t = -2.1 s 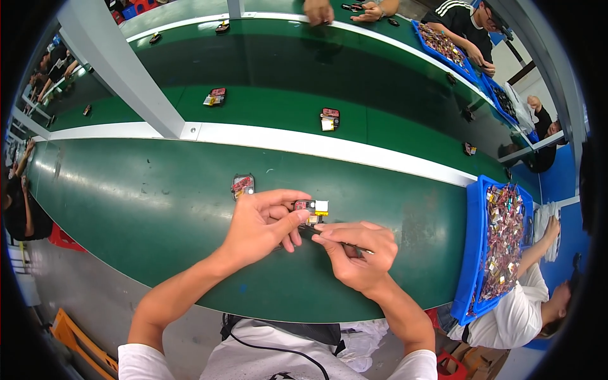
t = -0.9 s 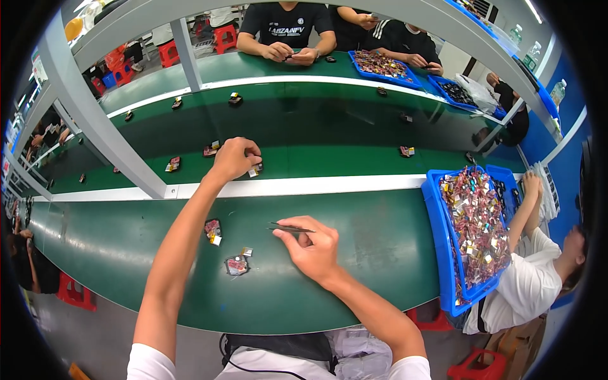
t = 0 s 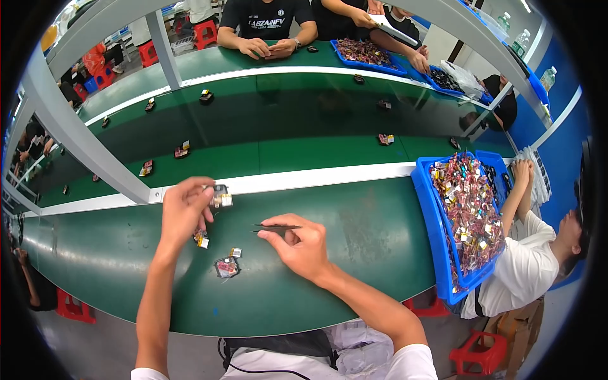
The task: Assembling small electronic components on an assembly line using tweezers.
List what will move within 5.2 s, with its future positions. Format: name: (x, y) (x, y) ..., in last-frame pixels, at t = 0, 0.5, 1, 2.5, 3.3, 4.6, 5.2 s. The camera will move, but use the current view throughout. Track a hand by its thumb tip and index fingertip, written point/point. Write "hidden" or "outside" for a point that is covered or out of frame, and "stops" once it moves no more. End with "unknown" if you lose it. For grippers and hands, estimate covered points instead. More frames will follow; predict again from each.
black tweezers: (277, 228) (295, 221) (289, 235) (288, 231) (289, 240) (285, 236) (283, 243)
small black module with battery: (219, 198) (236, 228) (246, 234) (255, 237) (258, 238) stops
left hand: (211, 191)/(213, 186) (229, 224)/(232, 220) (243, 232)/(245, 226) (247, 237)/(252, 229) stops
right hand: (265, 233)/(269, 225) (280, 225)/(283, 218) (272, 241)/(278, 234) (272, 240)/(276, 232) (270, 244)/(272, 240) (268, 242)/(273, 234) (265, 248)/(267, 244)

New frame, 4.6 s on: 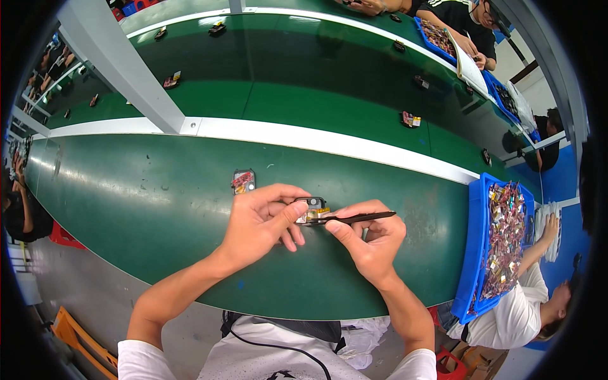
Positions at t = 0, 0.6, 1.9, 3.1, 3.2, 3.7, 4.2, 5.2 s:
black tweezers: (353, 218) (351, 228) (327, 229) (333, 205) (335, 206) (340, 203) (353, 210) (355, 206)
small black module with battery: (312, 211) (311, 212) (287, 207) (226, 88) stops
small black module with battery: (409, 120) (409, 120) (409, 120) (357, 106) (358, 108) (303, 185) (311, 202) (314, 205)
left hand: (303, 206)/(308, 198) (302, 205)/(308, 198) (297, 207)/(299, 198) (349, 97)/(342, 99) (350, 97)/(344, 98) (283, 171)/(283, 171) (303, 196)/(302, 193) (304, 201)/(307, 193)
right hand: (329, 221)/(340, 213) (326, 229)/(332, 224) (313, 229)/(317, 226) (321, 205)/(329, 201) (322, 205)/(330, 200) (319, 209)/(326, 203) (331, 213)/(340, 205) (332, 212)/(340, 205)

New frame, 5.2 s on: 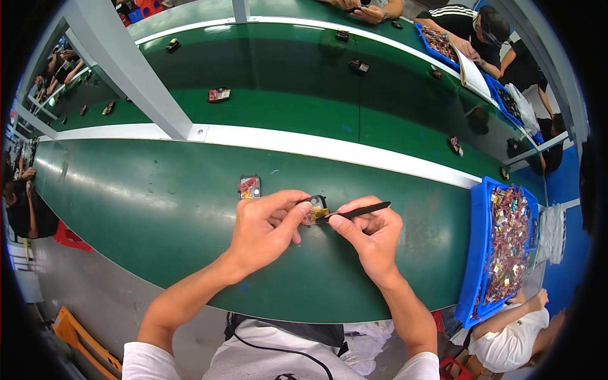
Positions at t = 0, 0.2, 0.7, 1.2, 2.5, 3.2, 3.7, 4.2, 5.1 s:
black tweezers: (356, 212) (356, 212) (354, 228) (351, 231) (342, 243) (316, 247) (351, 215) (345, 217) (355, 212)
small black module with battery: (314, 210) (313, 212) (314, 215) (313, 215) (311, 216) (358, 225) (307, 100) (285, 92) (285, 92)
small black module with battery: (249, 187) (249, 187) (249, 187) (249, 187) (249, 187) (249, 187) (249, 187) (253, 192) (308, 190)
left hand: (305, 206)/(309, 198) (305, 206)/(310, 202) (306, 204)/(318, 205) (303, 203)/(317, 204) (303, 209)/(310, 204) (293, 215)/(300, 206) (292, 95)/(290, 91) (250, 175)/(248, 168) (296, 178)/(300, 175)
right hand: (333, 218)/(340, 210) (332, 219)/(340, 211) (330, 228)/(340, 225) (327, 230)/(336, 228) (322, 239)/(324, 237) (312, 243)/(311, 241) (331, 207)/(340, 203) (331, 213)/(338, 210) (338, 217)/(344, 209)

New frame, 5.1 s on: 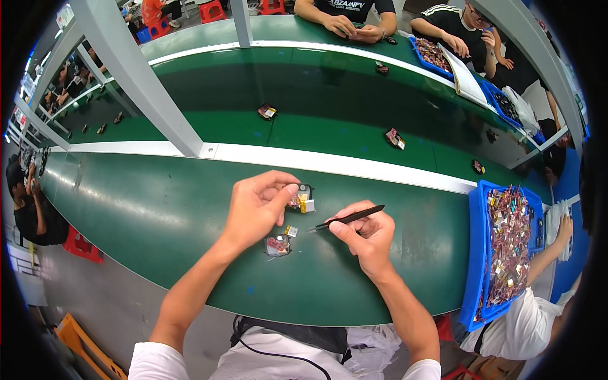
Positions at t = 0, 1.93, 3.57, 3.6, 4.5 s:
small black module with battery: (300, 198) hidden (317, 217) stops

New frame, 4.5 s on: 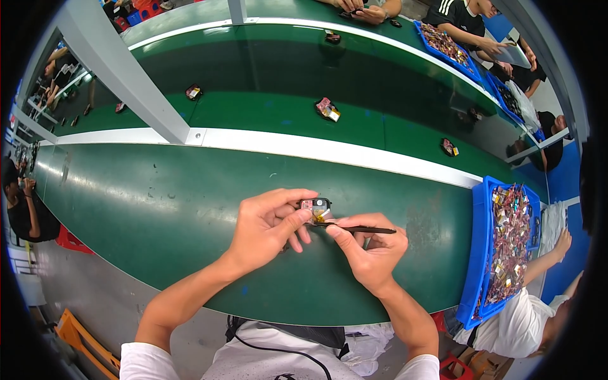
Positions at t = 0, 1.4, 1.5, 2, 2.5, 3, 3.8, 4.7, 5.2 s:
black tweezers: (355, 229) (352, 234) (351, 235) (345, 244) (361, 213) (352, 212) (362, 216) stops
small black module with battery: (315, 211) (319, 210) (319, 212) (322, 216) (239, 98) (195, 98) stops
small black module with battery: (328, 109) (328, 109) (328, 109) (328, 109) (328, 109) (293, 110) (316, 208) (327, 210) (329, 212)
left hand: (308, 212)/(316, 193) (311, 213)/(317, 196) (309, 211)/(316, 194) (314, 212)/(318, 199) (220, 88)/(215, 79) (269, 95)/(266, 95) (304, 197)/(305, 194) (314, 207)/(312, 202) (316, 208)/(320, 202)
right hand: (333, 227)/(343, 221) (330, 230)/(337, 227) (331, 230)/(336, 228) (331, 235)/(331, 237) (344, 211)/(356, 206) (338, 209)/(347, 206) (342, 220)/(350, 213) stops

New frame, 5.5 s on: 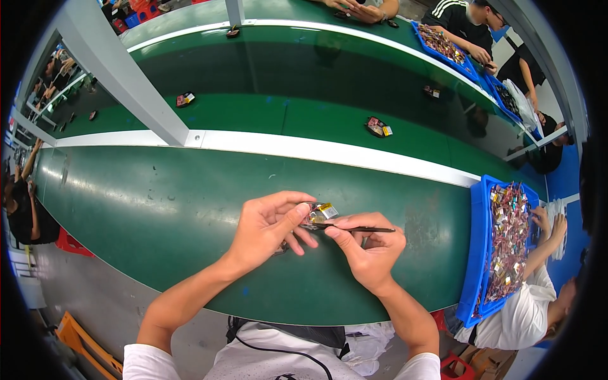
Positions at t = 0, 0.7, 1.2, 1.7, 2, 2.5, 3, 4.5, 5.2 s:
black tweezers: (354, 228) (354, 230) (349, 231) (340, 239) (334, 245) (323, 248) (330, 241) (361, 207) (358, 221)
small black module with battery: (318, 216) (316, 212) (314, 214) (321, 217) (329, 217) (332, 217) (336, 220) (227, 102) (227, 102)
small black module with battery: (379, 127) (379, 127) (379, 127) (379, 127) (379, 127) (379, 127) (379, 127) (335, 194) (329, 216)
left hand: (305, 207)/(314, 201) (304, 205)/(311, 197) (302, 206)/(309, 198) (299, 206)/(306, 202) (306, 216)/(311, 202) (299, 208)/(302, 202) (306, 209)/(307, 202) (303, 174)/(304, 168) (311, 208)/(313, 199)
right hand: (331, 226)/(341, 222) (330, 228)/(339, 225) (327, 231)/(336, 225) (318, 232)/(322, 231) (321, 238)/(323, 240) (317, 241)/(317, 239) (317, 233)/(319, 233) (346, 211)/(352, 202) (336, 223)/(345, 217)

